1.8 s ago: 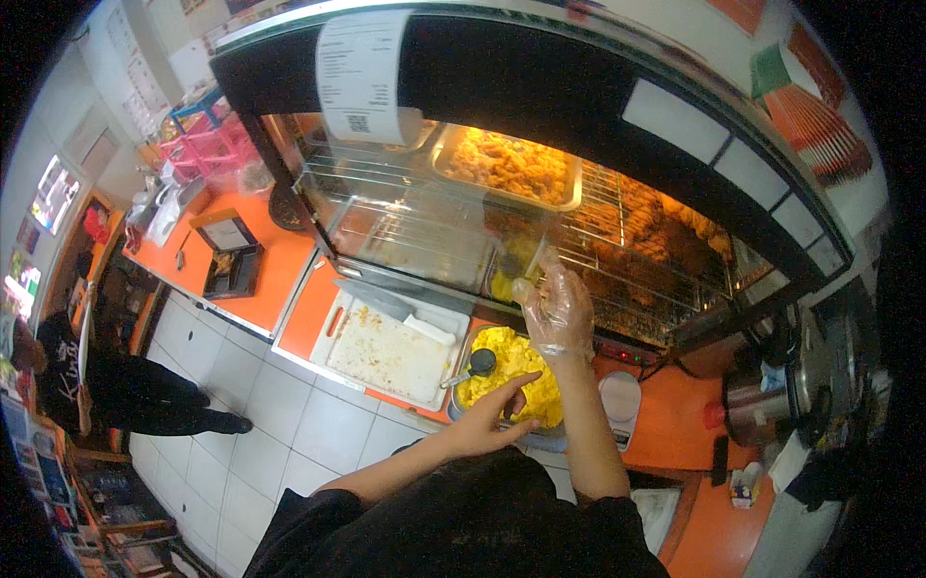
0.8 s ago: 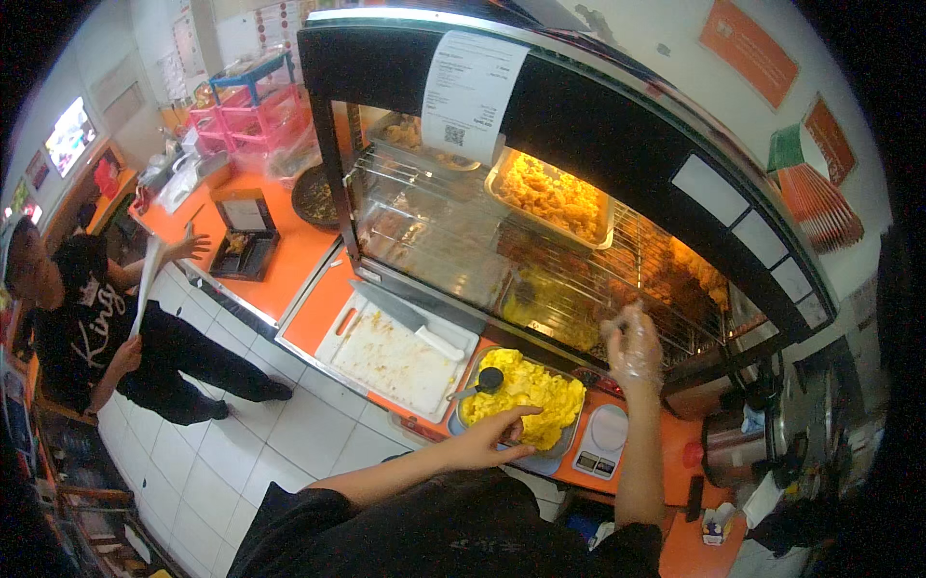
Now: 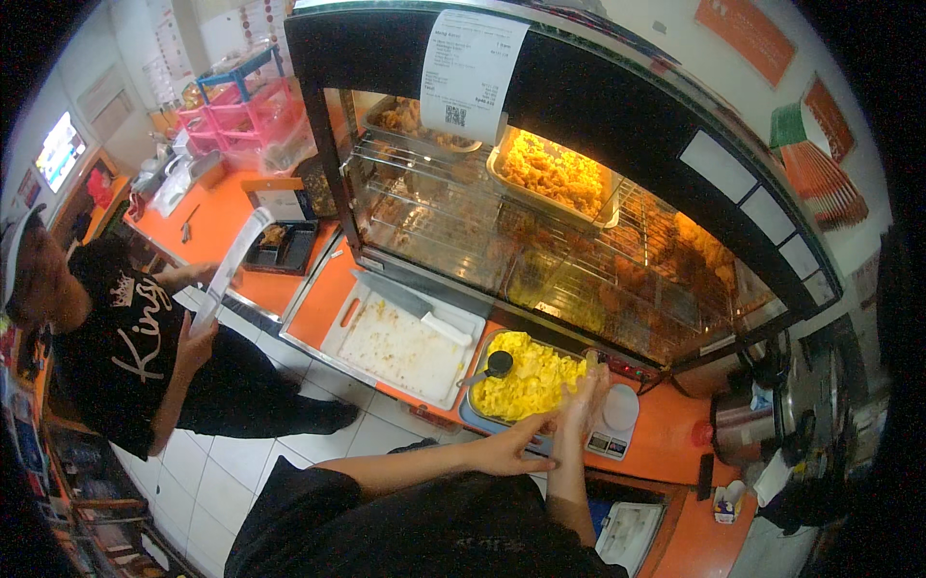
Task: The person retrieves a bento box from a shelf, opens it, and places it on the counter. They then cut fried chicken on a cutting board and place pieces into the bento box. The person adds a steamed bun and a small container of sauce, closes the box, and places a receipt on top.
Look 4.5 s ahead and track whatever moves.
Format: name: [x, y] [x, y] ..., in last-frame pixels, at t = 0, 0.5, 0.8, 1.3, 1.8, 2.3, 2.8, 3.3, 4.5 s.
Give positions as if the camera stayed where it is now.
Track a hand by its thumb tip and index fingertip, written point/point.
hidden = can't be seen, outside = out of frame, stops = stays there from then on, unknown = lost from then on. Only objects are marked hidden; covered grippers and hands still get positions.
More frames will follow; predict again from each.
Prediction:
blue and orange paper meal box: hidden hidden hidden hidden hidden hidden outside [498, 70] [363, 426]
left hand: [550, 466]/[559, 408] [545, 471]/[554, 420] [551, 465]/[558, 407] [552, 406]/[556, 396] [581, 415]/[571, 374] [592, 420]/[610, 353] outside [342, 153]/[347, 104] [337, 415]/[333, 387]
right hand: [589, 370]/[600, 364] [585, 383]/[587, 376] [572, 384]/[582, 373] [541, 384]/[569, 367] [564, 395]/[582, 372] [647, 361]/[648, 338] [611, 403]/[616, 376] [597, 381]/[580, 363] [376, 405]/[379, 402]

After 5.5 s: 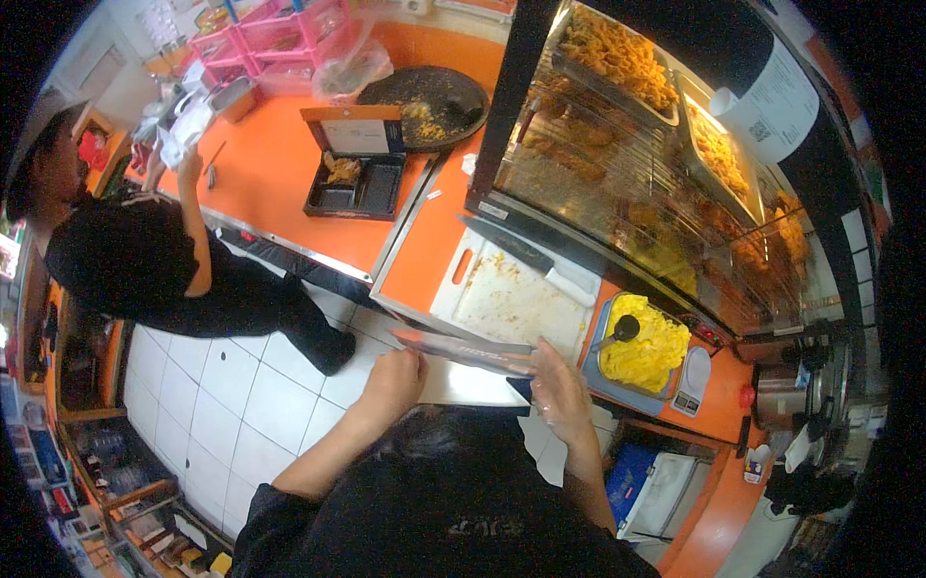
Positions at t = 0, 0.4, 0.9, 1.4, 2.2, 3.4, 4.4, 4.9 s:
blue and orange paper meal box: [466, 368] [475, 366] [443, 303] [506, 220] hidden hidden hidden hidden
steel rice cooker lid: hidden hidden hidden hidden [822, 387] [844, 350] [846, 350] [848, 359]
left hand: [417, 360]/[415, 352] [419, 367]/[424, 341] [378, 294]/[380, 281] [413, 270]/[403, 253] [826, 424]/[832, 401] unknown
right hand: [524, 382]/[550, 337] [510, 383]/[531, 331] [523, 344]/[524, 320] [630, 406]/[615, 381] [756, 493]/[740, 474] [797, 380]/[799, 366] [802, 377]/[799, 356] [811, 366]/[809, 351]

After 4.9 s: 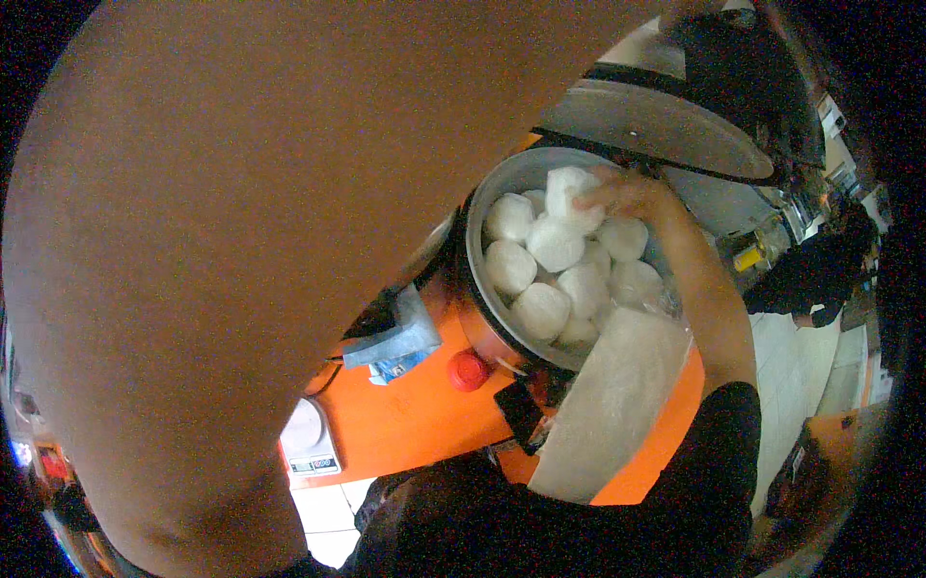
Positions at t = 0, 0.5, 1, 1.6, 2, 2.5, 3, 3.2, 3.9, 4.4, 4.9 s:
steel rice cooker lid: [651, 116] [649, 110] [653, 117] [643, 113] [643, 112] [633, 111] [655, 161] [581, 255] [303, 523] hidden hidden
wrapped white rice ball: [509, 218] [509, 218] [509, 218] [509, 204] [505, 213] [519, 217] [719, 362] [733, 451] [252, 507] [161, 513] [119, 429]
wrapped white rice ball: [556, 241] [548, 252] [568, 218] hidden hidden hidden [737, 399] [748, 480] [272, 505] [177, 498] [112, 471]
wrapped white rice ball: [573, 197] [581, 195] [589, 193] hidden hidden hidden [751, 429] [748, 508] [304, 500] [196, 492] [127, 471]
left hand: [768, 23]/outside [767, 21]/outside [764, 21]/outside [763, 21]/outside [767, 24]/outside [768, 32]/[704, 7] [790, 156]/[773, 136] [714, 320]/[705, 220] [257, 507]/[253, 486] [160, 510]/[163, 506] [125, 426]/[117, 425]
right hand: [576, 212]/[576, 181] [562, 274]/[535, 238] [581, 203]/[572, 184] [504, 201]/[504, 190] [504, 221]/[500, 188] [517, 230]/[508, 187] [745, 351]/[757, 313] [744, 443]/[762, 406] [294, 506]/[299, 474] [187, 491]/[191, 473] [122, 478]/[129, 453]

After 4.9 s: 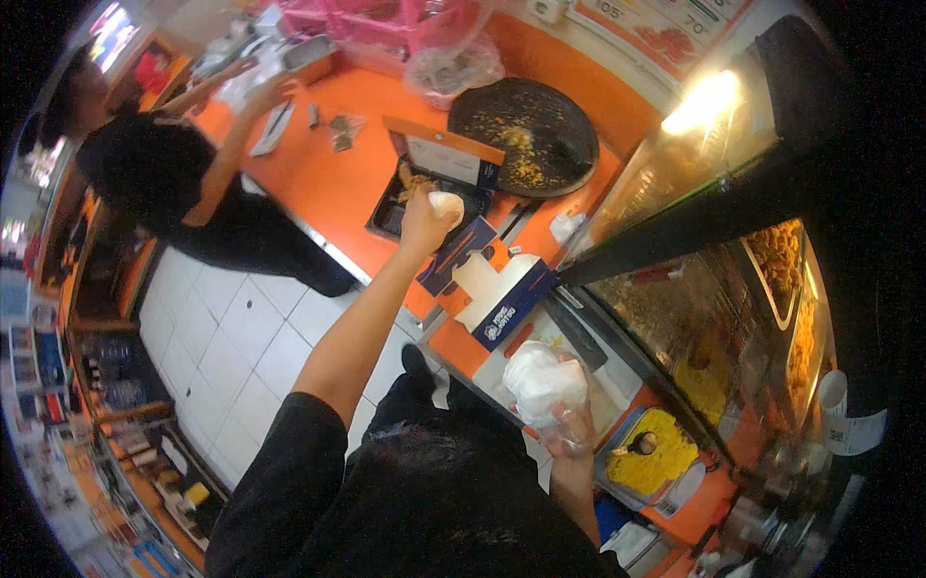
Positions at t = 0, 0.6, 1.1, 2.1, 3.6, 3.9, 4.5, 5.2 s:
blue and orange paper meal box: [495, 289] [493, 286] [309, 202] [339, 169] stops
blue and orange paper meal box: hidden hidden hidden hidden hidden [509, 350] [465, 404] [462, 403]
wrapped white rice ball: [532, 373] [503, 323] [334, 219] [346, 179] stops
wrapped white rice ball: [554, 393] [514, 356] [352, 231] [420, 311] [572, 441] [589, 414] [575, 377] [505, 396]
left hand: [454, 215]/[429, 190] [443, 295]/[440, 274] [296, 177]/[304, 167] [320, 210]/[313, 195] unknown
right hand: [554, 410]/[560, 353] [506, 363]/[535, 328] [330, 225]/[344, 206] [422, 307]/[432, 296] [575, 456]/[592, 423] [596, 427]/[603, 391] [581, 390]/[599, 352] [521, 399]/[504, 376]

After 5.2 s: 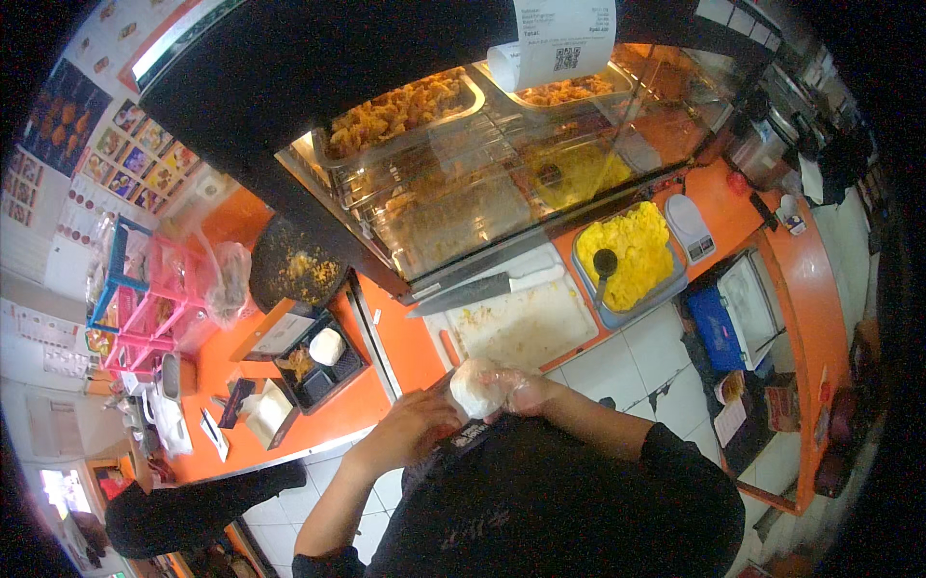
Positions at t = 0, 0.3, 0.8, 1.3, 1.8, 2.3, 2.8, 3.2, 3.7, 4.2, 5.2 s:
blue and orange paper meal box: [460, 426] [481, 422] [460, 452] [464, 455] [416, 429] [377, 419] [350, 413] [347, 405] [353, 402] [341, 393] [341, 393]
wrapped white rice ball: [476, 387] [497, 375] [502, 377] [487, 365] [489, 389] [433, 409] [393, 403] [371, 408] [379, 405] [360, 402] hidden
black measuring scoop: [605, 266] [605, 266] [605, 266] [605, 266] [605, 266] [605, 266] [605, 266] [605, 266] [605, 266] [605, 266] [656, 231]
left hand: [448, 437]/[454, 419] [459, 436]/[474, 418] [439, 491]/[460, 471] [454, 505]/[461, 468] [422, 476]/[431, 463] [413, 469]/[416, 457] [360, 447]/[358, 441] [355, 430]/[344, 423] [341, 429]/[338, 420] [314, 428]/[309, 422] [589, 345]/[578, 337]
right hand: [483, 377]/[462, 379] [497, 367]/[481, 363] [508, 383]/[471, 359] [502, 367]/[452, 340] [489, 394]/[464, 372] [428, 417]/[420, 384] [398, 396]/[403, 380] [392, 401]/[391, 374] [411, 392]/[415, 373] [397, 381]/[393, 370] [656, 239]/[645, 222]

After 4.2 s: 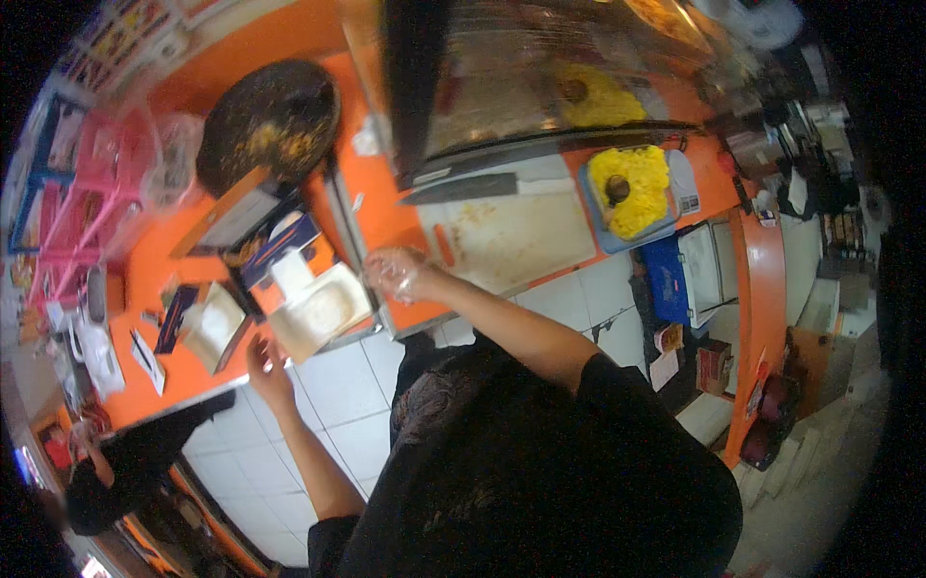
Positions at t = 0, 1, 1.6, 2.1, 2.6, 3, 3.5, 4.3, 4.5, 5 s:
sliding glass door of food warmer: [637, 65] [637, 65] [637, 65] [637, 65] [637, 65] [637, 65] [637, 62] [532, 57] stops
black measuring scoop: [616, 192] [662, 175] [610, 200] [621, 189] [636, 171] [630, 182] stops
left hand: [268, 343]/[260, 336] [584, 265]/[572, 255] [604, 244]/[601, 244] [603, 245]/[595, 244] [570, 259]/[559, 256] [559, 259]/[550, 251] [556, 263]/[546, 256] [582, 279]/[566, 271] [584, 274]/[564, 265] [584, 268]/[570, 258]
right hand: [374, 282]/[367, 268] [660, 182]/[650, 164] [601, 232]/[597, 190] [609, 203]/[603, 177] [628, 177]/[627, 154] [643, 163]/[652, 141] [725, 111]/[728, 106] [711, 23]/[709, 16] [718, 29]/[709, 21] [701, 21]/[701, 11]

